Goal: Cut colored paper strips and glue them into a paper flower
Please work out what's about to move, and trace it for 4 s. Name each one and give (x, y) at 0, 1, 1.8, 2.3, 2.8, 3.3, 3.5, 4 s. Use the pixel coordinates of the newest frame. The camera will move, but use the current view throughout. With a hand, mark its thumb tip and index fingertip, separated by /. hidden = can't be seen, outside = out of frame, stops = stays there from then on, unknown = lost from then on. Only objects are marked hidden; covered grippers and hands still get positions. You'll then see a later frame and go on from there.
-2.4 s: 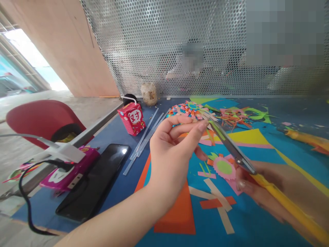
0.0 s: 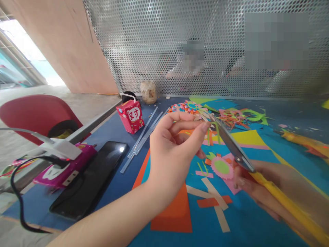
yellow and red handled scissors: (253, 174) hidden (242, 144) (229, 139) (228, 138) (229, 137) (227, 137) (230, 144)
thin green paper strip: (216, 128) (205, 128) hidden hidden hidden hidden hidden hidden
left hand: (210, 123)/(197, 123) (201, 120)/(191, 119) (194, 141)/(191, 138) (213, 173)/(207, 157) (189, 162)/(187, 138) (207, 169)/(208, 142) (202, 165)/(209, 147) (201, 148)/(190, 128)

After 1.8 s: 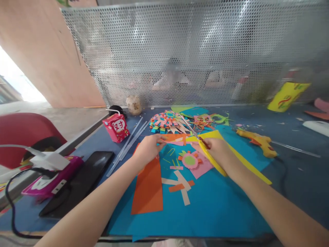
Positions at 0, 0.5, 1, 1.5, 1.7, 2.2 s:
yellow and red handled scissors: (202, 142) (197, 140) (196, 139) (197, 138) (195, 138) (195, 143)
left hand: (169, 143)/(168, 141) (181, 166)/(179, 155) (165, 161)/(163, 142) (177, 164)/(178, 143) (174, 162)/(179, 147) (170, 147)/(164, 133)
right hand: (191, 145)/(205, 153) (195, 144)/(198, 144) (195, 144)/(197, 143) (196, 143)/(198, 141) (195, 144)/(198, 142) (192, 143)/(197, 147)

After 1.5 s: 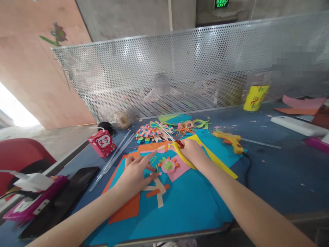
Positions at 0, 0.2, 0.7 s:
left hand: (156, 172)/(156, 152) (153, 170)/(158, 155) (148, 157)/(144, 144)

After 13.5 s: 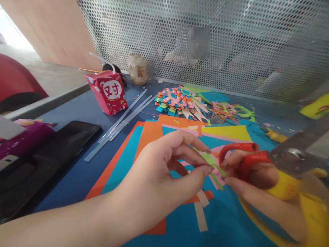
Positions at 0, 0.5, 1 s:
yellow and red handled scissors: hidden (286, 173) (279, 176)
short green paper strip: (211, 162) (215, 171) (212, 174)
left hand: (213, 169)/(208, 157) (219, 174)/(210, 154) (227, 181)/(210, 158)

